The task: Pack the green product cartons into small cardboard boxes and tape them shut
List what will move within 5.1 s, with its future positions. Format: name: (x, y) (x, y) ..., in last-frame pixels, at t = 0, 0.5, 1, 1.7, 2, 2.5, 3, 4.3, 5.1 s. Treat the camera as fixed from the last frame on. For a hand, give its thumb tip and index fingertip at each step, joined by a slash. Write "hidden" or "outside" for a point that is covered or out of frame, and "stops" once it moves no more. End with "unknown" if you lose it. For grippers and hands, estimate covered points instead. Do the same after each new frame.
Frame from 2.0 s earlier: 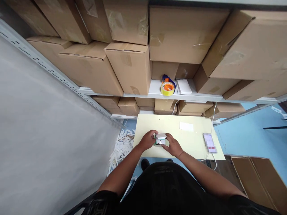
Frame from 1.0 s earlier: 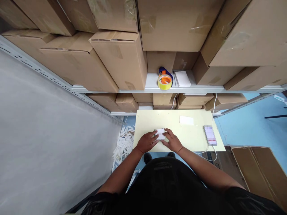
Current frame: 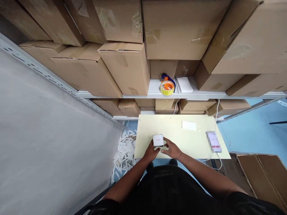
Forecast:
green product carton with white top: (158, 142) (151, 127) (148, 120) stops
blue and orange tape dispenser: (168, 85) (168, 85) (168, 85) (168, 85) (165, 86) (174, 108) (185, 139) (191, 139) (191, 139)
left hand: (159, 149)/(157, 139) (151, 133)/(150, 125) (148, 128)/(146, 120) (135, 157)/(137, 150) (134, 163)/(136, 157) (134, 164)/(137, 160) (151, 175)/(152, 169) outside outside
right hand: (162, 151)/(162, 138) (154, 136)/(152, 128) (148, 129)/(150, 123) (173, 90)/(178, 87) (168, 89)/(173, 88) (179, 111)/(180, 109) (191, 141)/(191, 141) (161, 209)/(158, 191) outside

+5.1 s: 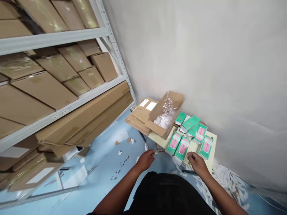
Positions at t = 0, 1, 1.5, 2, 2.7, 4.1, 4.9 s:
small cardboard box with white labels: (144, 110) (140, 108) (144, 107) (126, 94) (149, 144) hidden outside
left hand: (154, 157)/(156, 154) (131, 114)/(132, 111) (136, 112)/(137, 112) (113, 104)/(117, 103) (125, 123)/(136, 125) outside outside
right hand: (188, 155)/(187, 156) (139, 135)/(140, 136) (143, 135)/(143, 137) (137, 127)/(136, 133) (158, 170)/(167, 167) unknown

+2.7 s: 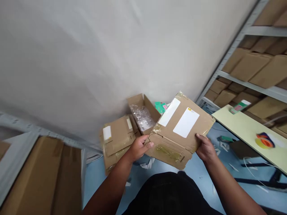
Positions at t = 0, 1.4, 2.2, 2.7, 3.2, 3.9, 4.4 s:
blue and orange tape dispenser: (265, 141) (265, 141) (265, 141) (265, 141) (265, 141) (257, 136) (265, 136)
small cardboard box with white labels: (180, 130) (256, 105) (255, 107) (252, 105) (254, 105) stops
left hand: (152, 144)/(155, 137) (239, 99)/(238, 96) (243, 103)/(238, 102) (240, 102)/(243, 101) (242, 100)/(244, 101) (244, 102)/(245, 103) (250, 104)/(248, 105)
right hand: (197, 134)/(193, 129) (265, 118)/(264, 120) (270, 117)/(263, 117) (263, 117)/(260, 114) (258, 114)/(261, 118) (263, 133)/(266, 135) (275, 133)/(274, 134)

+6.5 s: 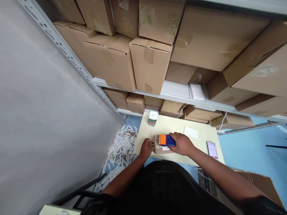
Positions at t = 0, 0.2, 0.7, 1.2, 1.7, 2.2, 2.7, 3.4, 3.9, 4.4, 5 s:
blue and orange tape dispenser: (166, 140) (166, 142) (166, 143) (165, 144) (166, 143) (166, 138) (190, 141) (193, 143) (186, 144) (181, 148) (187, 143)
small cardboard box with white labels: (161, 148) (162, 150) (160, 150) (161, 151) (164, 149) (166, 145) (171, 140) (185, 134) (181, 131) (177, 134) (172, 139)
left hand: (151, 139)/(152, 144) (152, 140)/(153, 144) (148, 142)/(151, 145) (149, 144)/(151, 149) (159, 151)/(156, 138) (167, 152)/(166, 132) (159, 150)/(162, 138) (174, 136)/(166, 130) (172, 140)/(167, 132) unknown
right hand: (170, 146)/(169, 137) (169, 148)/(167, 137) (171, 149)/(168, 138) (170, 149)/(167, 138) (170, 148)/(167, 138) (171, 144)/(169, 135) (198, 147)/(193, 138) (197, 149)/(194, 140) (187, 147)/(184, 137) (182, 150)/(180, 141) (192, 151)/(188, 139)

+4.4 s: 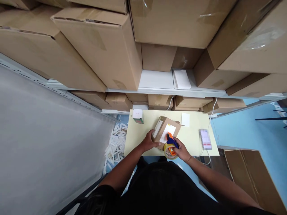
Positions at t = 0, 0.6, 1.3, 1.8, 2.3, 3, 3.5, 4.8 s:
blue and orange tape dispenser: (171, 146) (173, 142) (181, 135) (187, 139) (177, 141) (180, 141) (182, 139) (182, 139)
small cardboard box with white labels: (164, 133) (157, 140) (158, 142) (158, 143) (158, 143) (160, 143) (159, 144) (156, 148)
right hand: (172, 148)/(170, 138) (180, 150)/(175, 137) (187, 141)/(182, 130) (192, 144)/(185, 132) (180, 146)/(175, 141) (182, 141)/(183, 141) (174, 141)/(173, 141) (171, 153)/(170, 147)

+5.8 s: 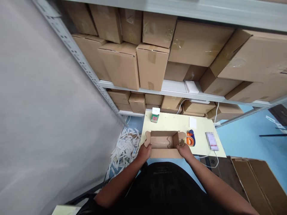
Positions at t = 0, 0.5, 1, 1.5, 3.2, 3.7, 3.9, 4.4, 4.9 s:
small cardboard box with white labels: (165, 144) (170, 160) (162, 191) outside outside outside outside outside outside
left hand: (151, 143)/(151, 140) (157, 169)/(153, 161) outside/(139, 200) unknown
right hand: (177, 145)/(177, 146) (182, 155)/(182, 157) (177, 180)/(176, 182) outside outside outside outside outside outside

